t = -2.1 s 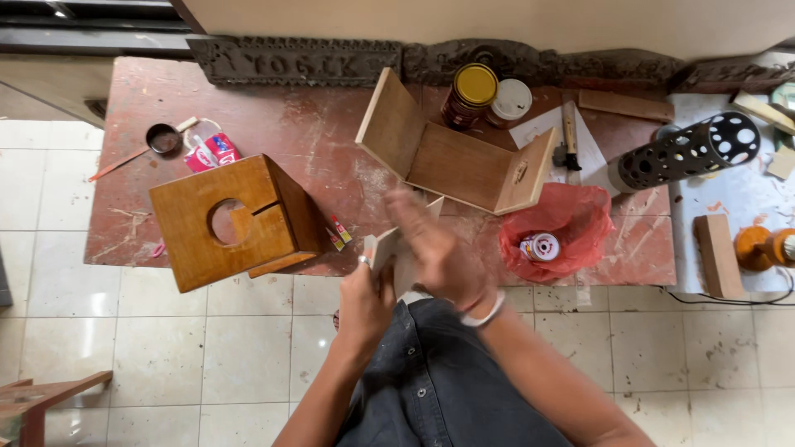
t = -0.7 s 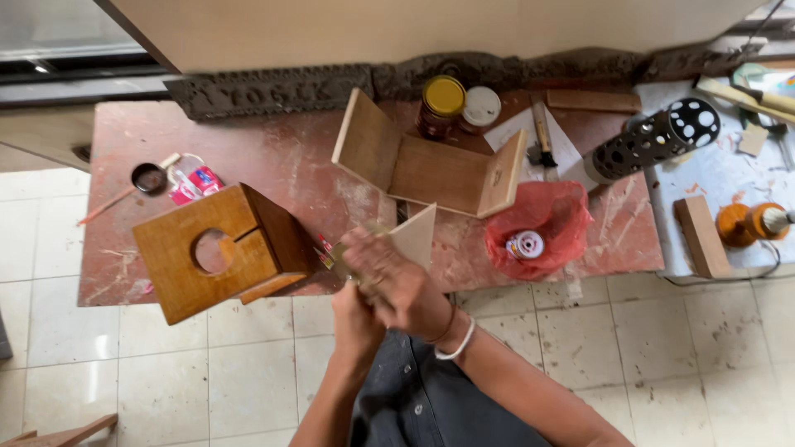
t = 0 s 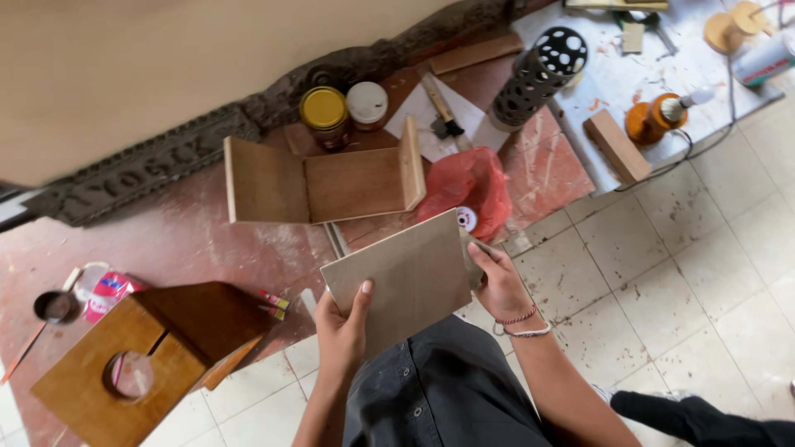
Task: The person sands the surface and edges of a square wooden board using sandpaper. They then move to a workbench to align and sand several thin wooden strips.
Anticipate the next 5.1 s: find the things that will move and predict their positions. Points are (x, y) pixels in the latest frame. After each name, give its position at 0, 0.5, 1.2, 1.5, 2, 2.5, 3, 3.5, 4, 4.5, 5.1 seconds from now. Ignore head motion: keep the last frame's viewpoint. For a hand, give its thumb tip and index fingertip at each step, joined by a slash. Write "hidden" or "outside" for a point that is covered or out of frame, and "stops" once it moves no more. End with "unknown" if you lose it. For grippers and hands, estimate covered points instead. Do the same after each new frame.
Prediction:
square plywood board: (400, 281) (444, 253) (382, 292) (357, 339) (345, 420) (352, 445) (352, 395) (348, 374) (340, 355) (369, 277) (388, 267)
worn piece of sandpaper: (472, 258) (522, 235) (413, 224) (368, 252) (346, 316) (297, 352) outside (338, 403) (316, 403) (329, 362) (344, 311)
left hand: (366, 284)/(368, 282) (372, 228)/(382, 226) (309, 326)/(309, 318) (287, 411)/(285, 408) outside outside (356, 400)/(358, 400) (347, 386)/(346, 388) (346, 365)/(344, 374) (363, 291)/(363, 303) (378, 278)/(364, 288)
right hand: (471, 247)/(455, 243) (496, 237)/(493, 242) (403, 233)/(390, 230) (365, 268)/(354, 265) (340, 334)/(325, 330) (300, 361)/(307, 356) (355, 437)/outside (336, 408)/(307, 423) (328, 397)/(297, 402) (348, 307)/(320, 296) (362, 269)/(350, 244)

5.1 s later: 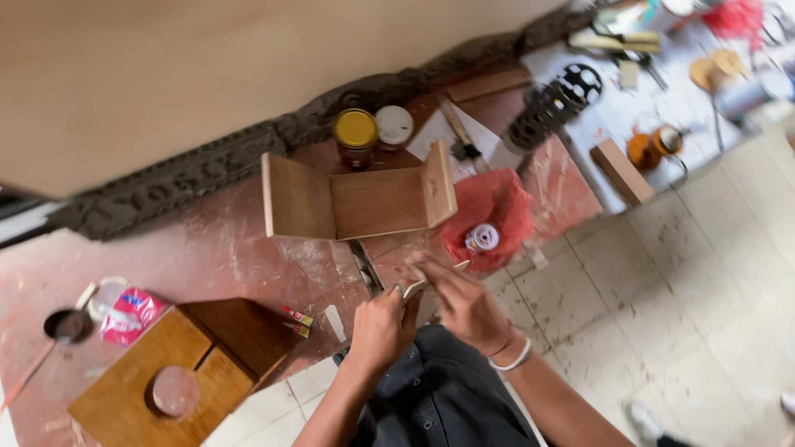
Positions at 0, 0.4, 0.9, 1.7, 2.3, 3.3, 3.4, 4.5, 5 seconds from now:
square plywood board: (425, 286) (439, 301) (468, 305) (479, 295) (380, 292) (453, 318) (456, 319) (470, 332) (379, 336)
worn piece of sandpaper: (406, 337) (419, 293) (505, 285) (506, 275) (451, 311) (453, 262) stops
left hand: (415, 296)/(401, 306) (420, 318)/(407, 318) (456, 313)/(436, 316) (462, 303)/(448, 305) (332, 263)/(309, 246) (406, 274)/(413, 280) (423, 290)/(418, 301) (434, 299)/(430, 310) (356, 325)/(326, 346)
right hand: (417, 285)/(404, 262) (425, 309)/(417, 278) (481, 303)/(475, 275) (493, 292)/(489, 266) (450, 301)/(453, 297) (497, 309)/(491, 307) (501, 310)/(496, 307) (544, 295)/(537, 293) (447, 320)/(441, 316)

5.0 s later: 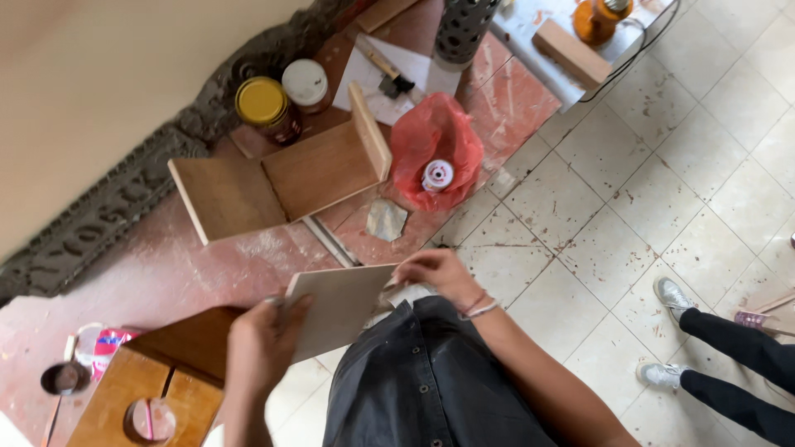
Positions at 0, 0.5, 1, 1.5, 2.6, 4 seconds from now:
square plywood board: (338, 305) (272, 334) (322, 275) (401, 230) (396, 231) (373, 234)
worn piece of sandpaper: (386, 220) (382, 220) (396, 210) (452, 159) (391, 209) (355, 215)
left hand: (306, 303)/(282, 332) (230, 380)/(214, 366) (292, 326)/(271, 297) (376, 275)/(371, 278) (390, 258)/(375, 272) (373, 255)/(360, 267)
right hand: (408, 269)/(403, 266) (387, 227)/(407, 207) (401, 220)/(400, 213) (458, 181)/(467, 162) (415, 225)/(396, 206) (393, 227)/(368, 210)

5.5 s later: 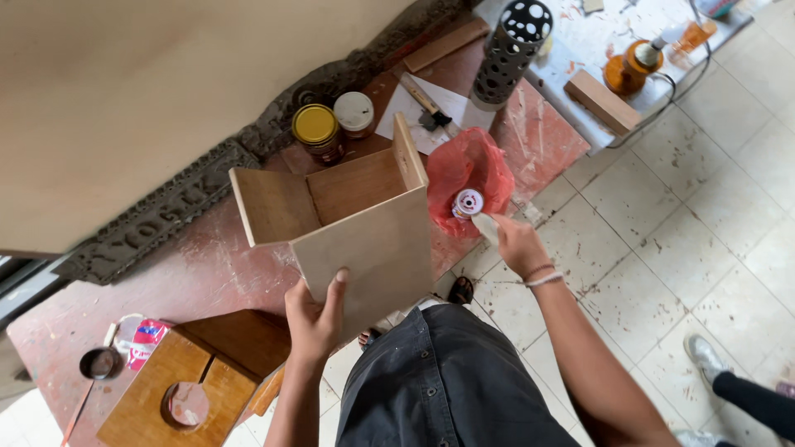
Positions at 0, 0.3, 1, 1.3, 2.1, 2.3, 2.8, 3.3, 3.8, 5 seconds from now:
square plywood board: (369, 263) (372, 274) (349, 254) (373, 262) (382, 272) (400, 280) (404, 323) (402, 327) (437, 302) outside
worn piece of sandpaper: (486, 227) (455, 238) (427, 252) (434, 217) (390, 227) stops
left hand: (349, 275)/(348, 282) (338, 273)/(339, 287) (334, 259)/(329, 268) (360, 263)/(350, 271) (373, 304)/(367, 313) (344, 310)/(347, 301) (356, 345)/(355, 335) (377, 379)/(357, 360) (431, 354)/(402, 340) outside
right hand: (494, 229)/(484, 218) (469, 227)/(462, 220) (434, 265)/(424, 245) (437, 238)/(428, 218) (441, 248)/(427, 243) (451, 259)/(448, 251) (430, 293)/(433, 279) (429, 281)/(429, 273) (448, 245)/(446, 241) (313, 301)/(321, 295)

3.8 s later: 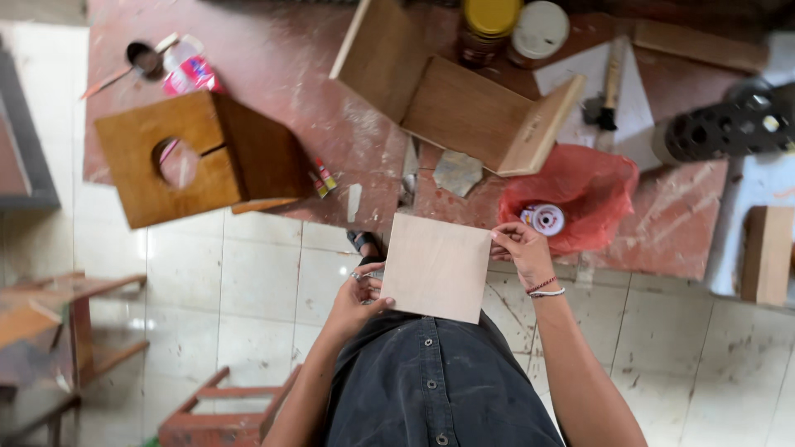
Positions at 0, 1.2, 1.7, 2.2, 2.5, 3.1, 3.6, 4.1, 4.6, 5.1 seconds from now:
square plywood board: (436, 267) (255, 350) (277, 408) outside outside outside outside outside outside outside
pair of small glue tubes: (323, 179) hidden (336, 265) outside outside outside outside outside stops
left hand: (392, 300)/(381, 267) (242, 391)/(248, 389) (297, 439)/(302, 440) outside outside outside outside outside outside outside
right hand: (491, 233)/(494, 228) (345, 165)/(355, 167) (353, 254)/(354, 251) outside outside outside outside outside outside outside

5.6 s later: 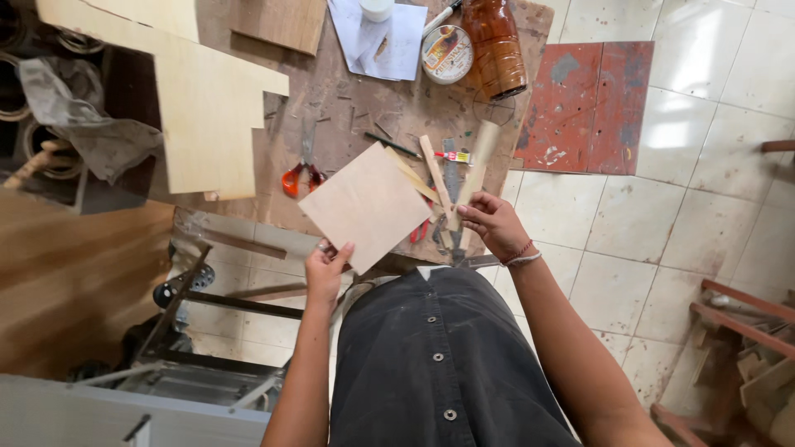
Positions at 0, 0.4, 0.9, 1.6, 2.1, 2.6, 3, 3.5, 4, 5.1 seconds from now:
square plywood board: (365, 207) (371, 211) (364, 220) (417, 278) (423, 291) (418, 295) (419, 285) (420, 279) (418, 268) (415, 267)
thin pale wooden strip: (478, 165) (456, 171) (431, 190) (455, 244) (434, 253) (412, 264) (415, 250) (425, 238) (445, 222) (435, 214)
left hand: (352, 243)/(343, 234) (347, 247)/(342, 238) (336, 258)/(339, 241) (400, 244)/(403, 226) (392, 240)/(393, 226) (384, 249)/(382, 223) (386, 233)/(384, 214) (381, 221)/(388, 205) (372, 208)/(378, 196) (374, 207)/(375, 186)
right hand: (461, 208)/(464, 199) (459, 211)/(455, 205) (418, 216)/(422, 204) (463, 260)/(465, 247) (478, 260)/(474, 229) (463, 269)/(456, 241) (460, 259)/(456, 233) (459, 250)/(457, 221) (506, 240)/(510, 223) (496, 220)/(493, 209)

